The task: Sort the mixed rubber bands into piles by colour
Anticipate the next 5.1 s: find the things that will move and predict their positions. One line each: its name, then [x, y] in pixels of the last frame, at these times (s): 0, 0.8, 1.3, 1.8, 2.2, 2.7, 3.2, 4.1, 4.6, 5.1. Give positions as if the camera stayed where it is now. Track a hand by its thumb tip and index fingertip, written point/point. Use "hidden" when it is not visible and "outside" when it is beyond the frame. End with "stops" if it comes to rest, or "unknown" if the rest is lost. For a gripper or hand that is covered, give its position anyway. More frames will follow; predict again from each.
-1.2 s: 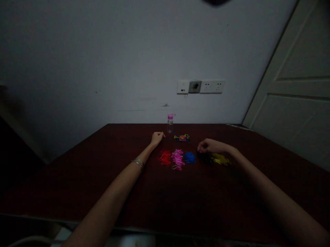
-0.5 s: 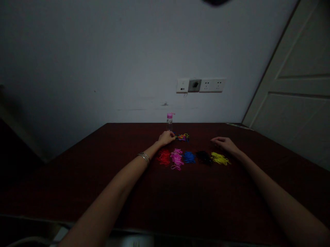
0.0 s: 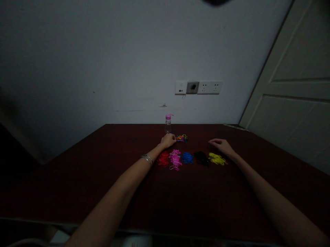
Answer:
black rubber band: hidden [178, 143] [199, 153] hidden hidden hidden hidden hidden hidden hidden
blue rubber band: hidden hidden hidden hidden [178, 149] [184, 154] hidden hidden hidden hidden
left hand: [176, 141]/[176, 140] [178, 143]/[178, 144] [198, 155]/[198, 155] [190, 152]/[190, 152] [177, 149]/[178, 150] [184, 153]/[185, 153] [162, 135]/[161, 138] stops
right hand: [210, 143]/[209, 144] [211, 143]/[209, 144] [210, 143]/[208, 144] [210, 143]/[208, 144] [210, 143]/[208, 144] [210, 143]/[208, 143] [210, 144]/[208, 144] [188, 142]/[184, 137] [192, 145]/[186, 142] [198, 146]/[194, 144]

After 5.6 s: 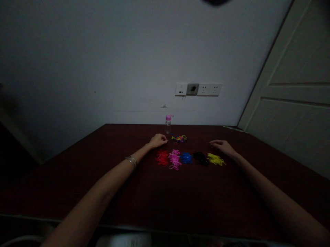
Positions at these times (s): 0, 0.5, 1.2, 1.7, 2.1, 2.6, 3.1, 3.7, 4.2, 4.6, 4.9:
red rubber band: hidden [175, 143] [164, 150] hidden hidden hidden hidden hidden hidden hidden hidden
black rubber band: hidden hidden hidden hidden hidden hidden [188, 139] [193, 139] [199, 149] hidden hidden
left hand: [168, 142]/[167, 142] [174, 145]/[175, 145] [163, 149]/[164, 149] [163, 138]/[160, 140] [159, 135]/[158, 140] [158, 134]/[157, 139] [158, 134]/[157, 139] [157, 133]/[157, 139] [157, 133]/[157, 139] [157, 133]/[157, 139] [166, 139]/[164, 141]
right hand: [213, 144]/[210, 144] [213, 146]/[211, 145] [213, 146]/[210, 146] [213, 146]/[210, 146] [211, 146]/[209, 145] [189, 141]/[189, 139] [188, 141]/[186, 138] [195, 142]/[193, 138] [205, 150]/[200, 147] [209, 144]/[207, 141] [211, 143]/[211, 142]

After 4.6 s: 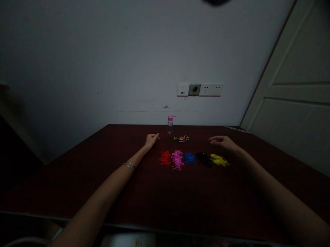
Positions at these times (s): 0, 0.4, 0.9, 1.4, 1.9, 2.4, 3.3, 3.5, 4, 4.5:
red rubber band: hidden hidden [177, 141] [168, 138] hidden hidden hidden hidden hidden hidden
pink rubber band: hidden hidden hidden hidden hidden hidden [183, 138] [185, 139] [187, 139] [183, 146]
left hand: [159, 134]/[159, 139] [168, 139]/[166, 141] [177, 141]/[177, 141] [166, 138]/[166, 138] [163, 145]/[162, 147] [161, 134]/[161, 139] stops
right hand: [211, 144]/[209, 141] [214, 143]/[213, 142] [214, 145]/[213, 144] [213, 145]/[212, 144] [212, 146]/[210, 144] [191, 142]/[189, 140] [185, 139]/[183, 138] [186, 139]/[184, 139] [189, 139]/[186, 138] [185, 147]/[182, 146]

